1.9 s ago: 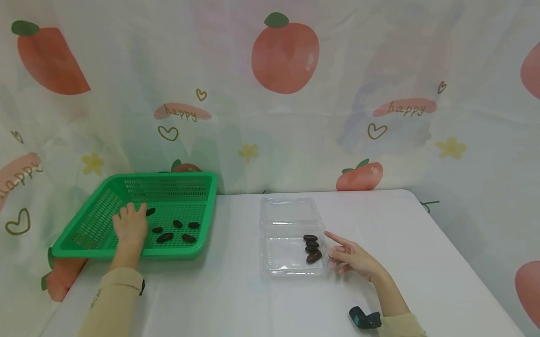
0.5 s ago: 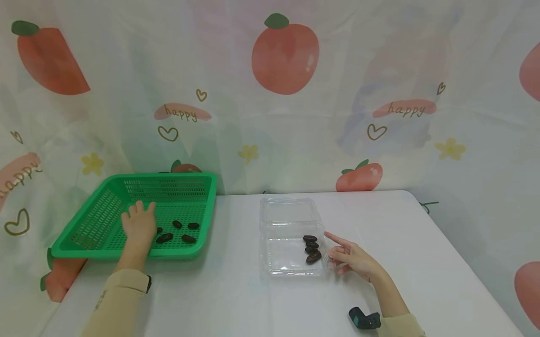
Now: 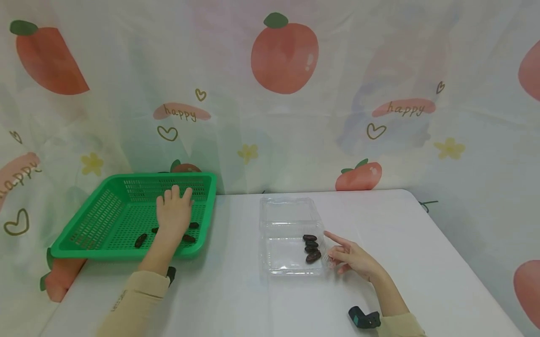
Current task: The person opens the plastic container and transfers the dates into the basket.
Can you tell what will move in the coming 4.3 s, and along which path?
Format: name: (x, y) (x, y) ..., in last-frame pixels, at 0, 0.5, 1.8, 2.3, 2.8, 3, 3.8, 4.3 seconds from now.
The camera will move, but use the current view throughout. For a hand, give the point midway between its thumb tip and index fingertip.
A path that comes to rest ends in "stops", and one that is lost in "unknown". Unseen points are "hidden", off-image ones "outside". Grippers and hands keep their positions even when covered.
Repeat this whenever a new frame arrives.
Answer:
dark brown date: (313, 256) (313, 256) (315, 256) (314, 258) (315, 259) (315, 259) (310, 253) (292, 238)
left hand: (202, 199) (253, 208) (320, 251) (318, 252) (320, 256) (321, 256) (317, 251) (298, 236)

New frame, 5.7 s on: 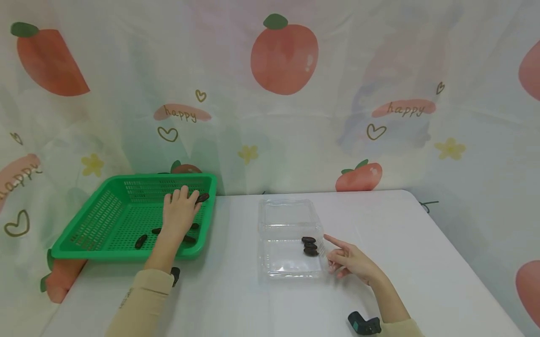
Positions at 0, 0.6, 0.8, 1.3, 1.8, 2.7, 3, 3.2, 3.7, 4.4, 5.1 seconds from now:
dark brown date: (202, 198) (194, 199) (195, 203) (195, 209) (192, 210) (186, 211) stops
left hand: (211, 199) (201, 202) (202, 203) (202, 206) (203, 204) (246, 198) (267, 210) (280, 219) (300, 234) (317, 250) (319, 255)

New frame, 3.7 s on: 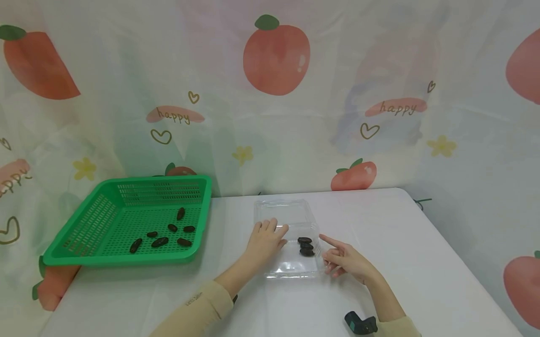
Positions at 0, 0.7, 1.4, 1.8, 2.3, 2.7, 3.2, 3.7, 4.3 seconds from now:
dark brown date: (307, 253) (307, 253) (308, 255) (308, 255) (306, 250) (303, 243) (288, 229) (263, 212) (221, 198)
left hand: (296, 234) (313, 250) (315, 254) (315, 254) (313, 249) (308, 242) (293, 230) (268, 214) (227, 201)

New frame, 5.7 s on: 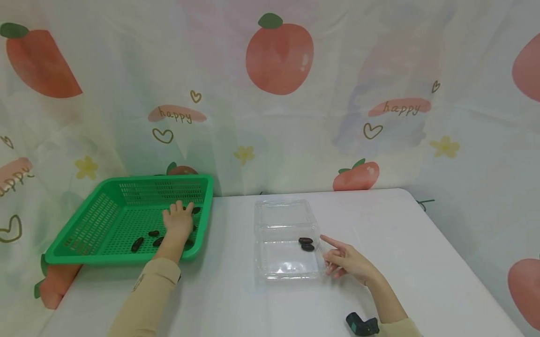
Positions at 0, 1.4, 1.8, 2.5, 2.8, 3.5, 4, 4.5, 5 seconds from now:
dark brown date: (196, 210) (194, 223) stops
left hand: (203, 208) (257, 203) (285, 220) (314, 244) (316, 247) (318, 253) (316, 251) (316, 248) (312, 245)

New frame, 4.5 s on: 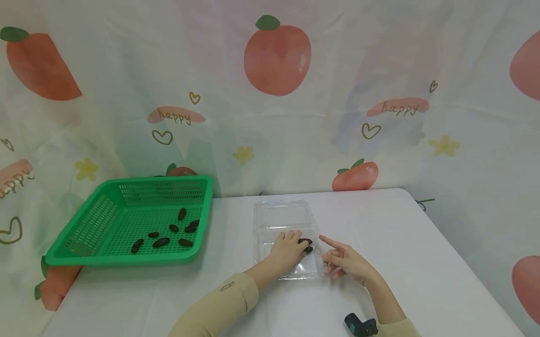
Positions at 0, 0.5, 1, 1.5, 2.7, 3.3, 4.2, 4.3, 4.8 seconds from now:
dark brown date: (307, 250) (306, 245) (286, 233) (252, 215) (163, 208) (157, 211) (159, 227) stops
left hand: (315, 249) (311, 245) (291, 234) (258, 216) (171, 211) (165, 212) (169, 214) (171, 213) (198, 197)

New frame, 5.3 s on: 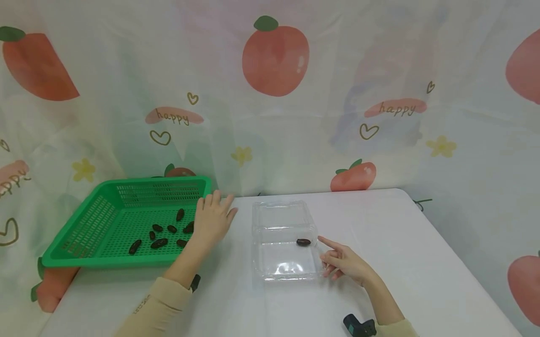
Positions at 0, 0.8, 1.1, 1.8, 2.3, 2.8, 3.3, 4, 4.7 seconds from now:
dark brown date: (304, 242) (304, 242) (304, 242) (303, 244) (304, 247) (305, 246) (296, 244) (259, 227) (193, 206)
left hand: (245, 203) (304, 240) (312, 244) (310, 246) (310, 247) (311, 247) (300, 244) (264, 228) (199, 210)

